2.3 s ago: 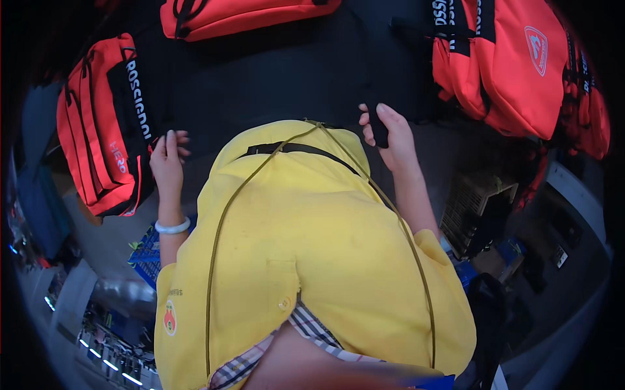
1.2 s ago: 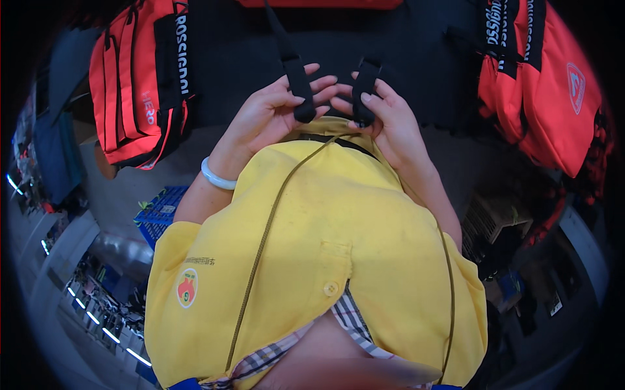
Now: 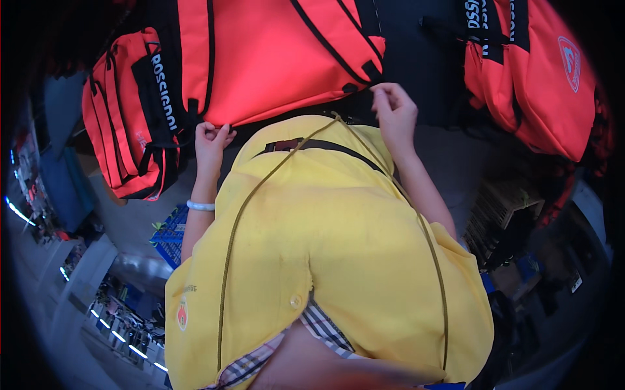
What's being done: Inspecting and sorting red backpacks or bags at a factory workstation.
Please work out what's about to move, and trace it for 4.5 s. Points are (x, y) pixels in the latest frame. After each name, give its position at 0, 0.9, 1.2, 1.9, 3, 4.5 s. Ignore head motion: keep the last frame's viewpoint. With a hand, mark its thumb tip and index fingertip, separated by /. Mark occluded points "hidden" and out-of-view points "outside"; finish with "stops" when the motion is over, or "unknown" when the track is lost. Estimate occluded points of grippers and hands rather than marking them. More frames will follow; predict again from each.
red Rossignol backpack: (278, 49) (277, 0) outside (329, 26) (327, 37) (309, 47)
left hand: (224, 123)/(214, 127) (228, 91)/(201, 80) (240, 75)/(215, 55) (256, 106)/(228, 80) (257, 130)/(253, 111) (221, 73)/(225, 72)
right hand: (376, 91)/(373, 89) outside unknown

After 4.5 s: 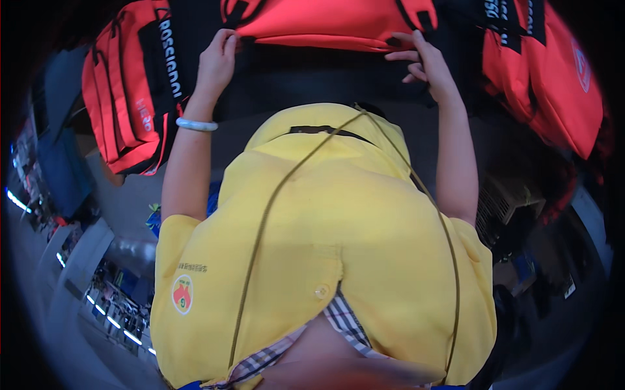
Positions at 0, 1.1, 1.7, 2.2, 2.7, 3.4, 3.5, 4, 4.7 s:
red Rossignol backpack: (327, 19) (317, 18) (297, 7) (321, 15) (338, 27) (311, 7) (310, 0) outside hidden
left hand: (235, 37)/(239, 37) (248, 34)/(250, 44) (246, 41)/(254, 43) (248, 44)/(254, 45) (235, 50)/(241, 50) (222, 56)/(232, 51) (213, 56)/(217, 51) (231, 92)/(223, 86) (265, 45)/(272, 31)
right hand: (420, 32)/(397, 36) (399, 47)/(394, 55) (402, 50)/(400, 56) (402, 59)/(401, 65) (409, 71)/(400, 72) (422, 68)/(400, 75) (417, 79)/(404, 89) (421, 65)/(420, 63) unknown

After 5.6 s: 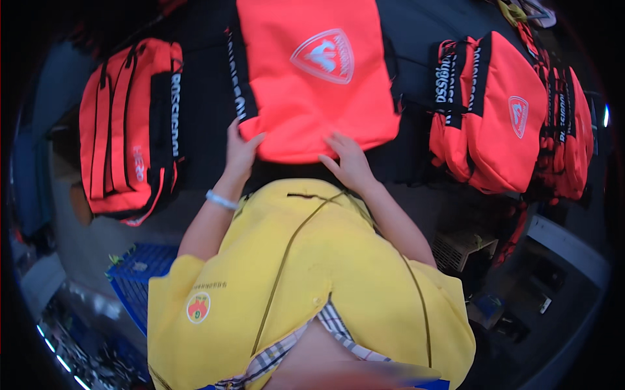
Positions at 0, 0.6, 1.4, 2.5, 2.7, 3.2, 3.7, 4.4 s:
red Rossignol backpack: (314, 73) (353, 73) (525, 116) (484, 139) stops
red Rossignol backpack: (127, 127) (127, 127) (127, 127) (119, 141) (102, 143) hidden (281, 54) (285, 108)
left hand: (261, 134)/(243, 119) (238, 132)/(235, 121) (414, 146)/(409, 141) (122, 202)/(122, 217) (92, 193)/(88, 200) unknown
right hand: (328, 155)/(332, 139) (373, 91)/(385, 84) (507, 143)/(517, 131) (239, 180)/(235, 178) (232, 170)/(224, 162) (192, 113)/(204, 68) (381, 65)/(364, 62) (367, 154)/(377, 150)

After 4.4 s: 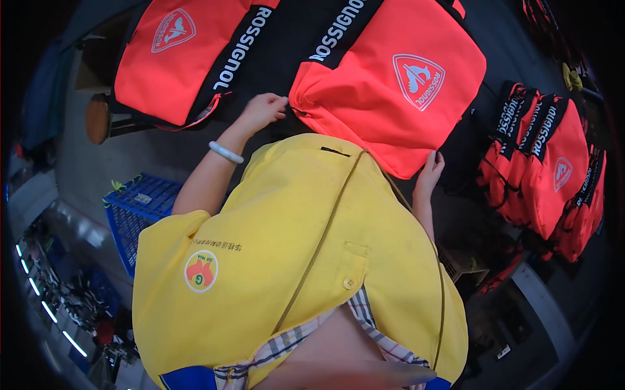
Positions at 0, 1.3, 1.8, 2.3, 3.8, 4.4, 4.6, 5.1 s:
red Rossignol backpack: (391, 83) (499, 132) (490, 135) (450, 135) (458, 108) (444, 105) (445, 113) (339, 68)
left hand: (287, 97)/(285, 100) (397, 151)/(405, 100) (403, 142)/(403, 103) (386, 164)/(382, 133) (360, 82)/(387, 91) (336, 88)/(364, 91) (291, 73)/(315, 71) (221, 67)/(235, 65)
right hand: (432, 151)/(436, 151) (417, 151)/(447, 137) (422, 152)/(438, 155) (440, 46)/(451, 48) (434, 156)/(445, 146) (413, 156)/(402, 145) (443, 162)/(447, 144) (426, 151)/(395, 157)

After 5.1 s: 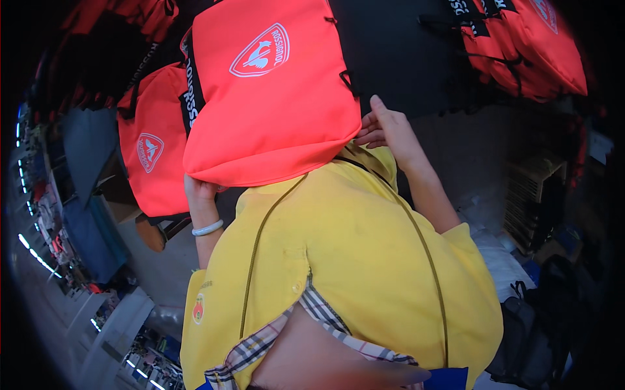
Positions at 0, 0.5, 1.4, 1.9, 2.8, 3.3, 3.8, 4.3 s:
red Rossignol backpack: (269, 88) (270, 84) (258, 73) (253, 31) (198, 15) (181, 21) (193, 16) (202, 5)
left hand: (191, 156)/(201, 145) (191, 155)/(202, 144) (190, 154)/(198, 146) (204, 157)/(202, 138) (96, 97)/(106, 84) (96, 87)/(111, 72) (101, 85)/(113, 75) (107, 69)/(125, 56)
right hand: (377, 97)/(360, 123) (353, 101)/(325, 116) (334, 74)/(295, 77) outside outside outside outside unknown

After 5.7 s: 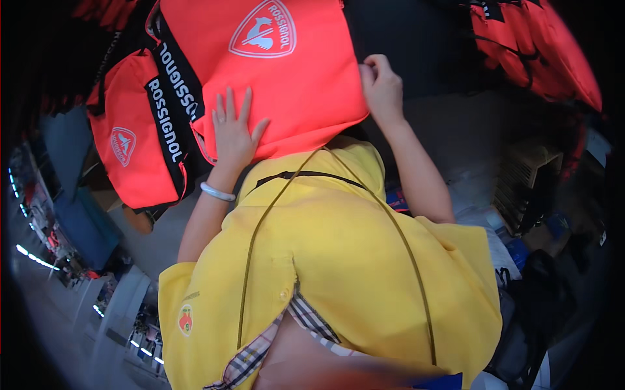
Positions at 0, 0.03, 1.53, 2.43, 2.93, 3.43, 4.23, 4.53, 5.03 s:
red Rossignol backpack: (269, 63) (263, 63) (159, 94) (178, 109) (193, 117) (171, 135) (172, 115) (139, 143) (203, 35)
left hand: (260, 116)/(242, 85) (261, 123)/(244, 94) (138, 159)/(135, 188) (177, 147)/(158, 139) (175, 142)/(175, 127) (167, 151)/(167, 136) (116, 173)/(106, 165) (84, 122)/(77, 112) (52, 102)/(82, 80)
right hand: (358, 70)/(371, 64) (361, 68)/(369, 65) (177, 0)/outside (232, 74)/(221, 48) (255, 82)/(263, 106) (284, 125)/(261, 116) outside (95, 101)/(112, 57) unknown

